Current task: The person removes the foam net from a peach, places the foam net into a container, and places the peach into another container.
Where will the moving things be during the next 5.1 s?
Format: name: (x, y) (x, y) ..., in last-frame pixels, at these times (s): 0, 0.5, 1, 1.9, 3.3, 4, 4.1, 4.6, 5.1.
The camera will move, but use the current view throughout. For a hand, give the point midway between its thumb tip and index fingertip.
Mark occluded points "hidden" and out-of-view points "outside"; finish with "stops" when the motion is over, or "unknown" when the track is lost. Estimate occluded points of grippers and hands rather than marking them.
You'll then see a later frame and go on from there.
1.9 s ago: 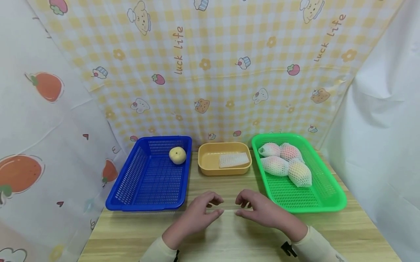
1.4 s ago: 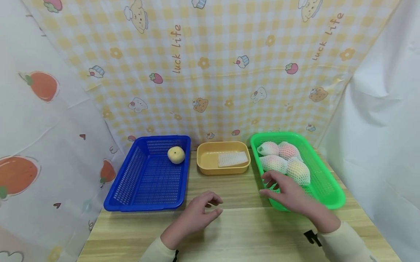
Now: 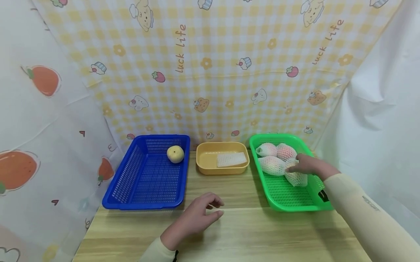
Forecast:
yellow peach with red blush: (297, 173) (295, 173) (294, 173) (299, 169) (275, 159) (241, 176) (238, 178) (231, 183) (230, 188)
white foam net: (297, 175) (296, 174) (294, 174) (299, 171) (273, 160) (239, 176) (236, 178) (229, 183) (228, 188)
right hand: (291, 165) (291, 169) (288, 170) (294, 171) (274, 160) (237, 179) (235, 180) (227, 186) (226, 191)

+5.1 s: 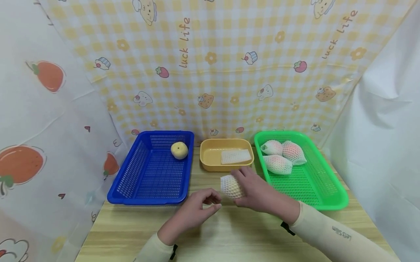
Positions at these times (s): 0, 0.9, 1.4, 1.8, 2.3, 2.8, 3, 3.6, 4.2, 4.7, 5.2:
yellow peach with red blush: (234, 186) (229, 203) (230, 207) (231, 209) (233, 209) (232, 209) (232, 209) (231, 209) (233, 205) stops
white foam net: (232, 186) (228, 202) (229, 207) (230, 209) (232, 209) (232, 209) (232, 209) (231, 209) (233, 205) stops
right hand: (230, 189) (225, 204) (225, 207) (226, 212) (231, 208) (232, 208) (231, 208) (229, 209) (231, 205) stops

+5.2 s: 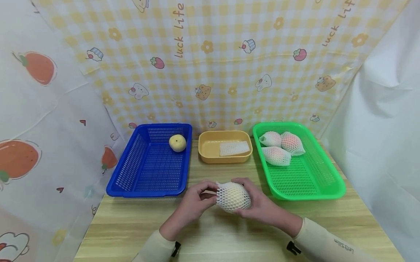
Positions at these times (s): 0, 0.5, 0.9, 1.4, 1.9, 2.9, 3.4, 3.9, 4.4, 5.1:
yellow peach with red blush: (233, 196) (231, 197) (227, 197) (224, 195) (222, 195) (217, 193) (215, 192) (212, 190) stops
white foam net: (233, 196) (230, 197) (228, 196) (226, 196) (227, 196) (227, 192) (227, 192) (232, 189) (238, 186) (237, 157)
left hand: (218, 196) (220, 197) (221, 198) (219, 196) (218, 195) (217, 194) (215, 193) (216, 188) stops
right hand: (230, 198) (227, 199) (224, 200) (222, 199) (223, 198) (228, 195) (231, 196) (238, 191) (244, 184) (246, 158)

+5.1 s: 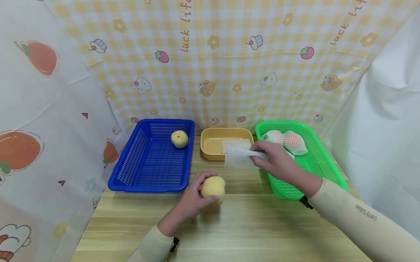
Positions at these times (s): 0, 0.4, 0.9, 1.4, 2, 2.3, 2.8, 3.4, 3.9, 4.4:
white foam net: (241, 156) (232, 142) (219, 133) (214, 133) (213, 144) (215, 146) (216, 146) (221, 146) stops
right hand: (249, 157) (238, 140) (224, 132) (220, 130) (218, 143) (217, 150) (221, 151) (226, 148) (241, 171) (246, 182)

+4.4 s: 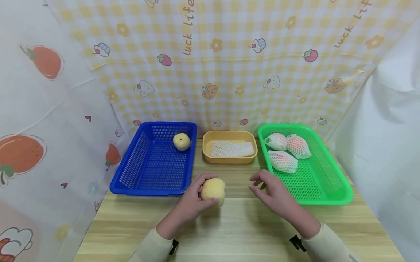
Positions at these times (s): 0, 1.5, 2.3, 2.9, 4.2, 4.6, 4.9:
yellow peach with red blush: (213, 191) (187, 157) (168, 134) (166, 132) (166, 140) stops
left hand: (216, 189) (188, 154) (168, 131) (167, 129) (166, 139) stops
right hand: (249, 186) (248, 192) (249, 196) (247, 199) (248, 204) stops

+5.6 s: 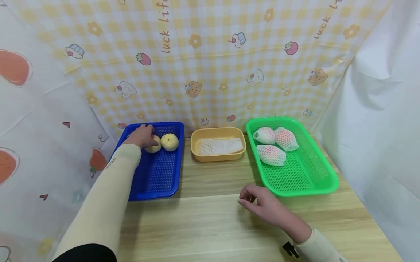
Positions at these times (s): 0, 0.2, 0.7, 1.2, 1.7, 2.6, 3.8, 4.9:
left hand: (152, 137) (153, 133) (184, 147) (215, 192) (213, 196) (211, 197) (213, 201) (212, 204)
right hand: (238, 203) (238, 203) (236, 203) (236, 203) (236, 203) (253, 182) (271, 146) (265, 156)

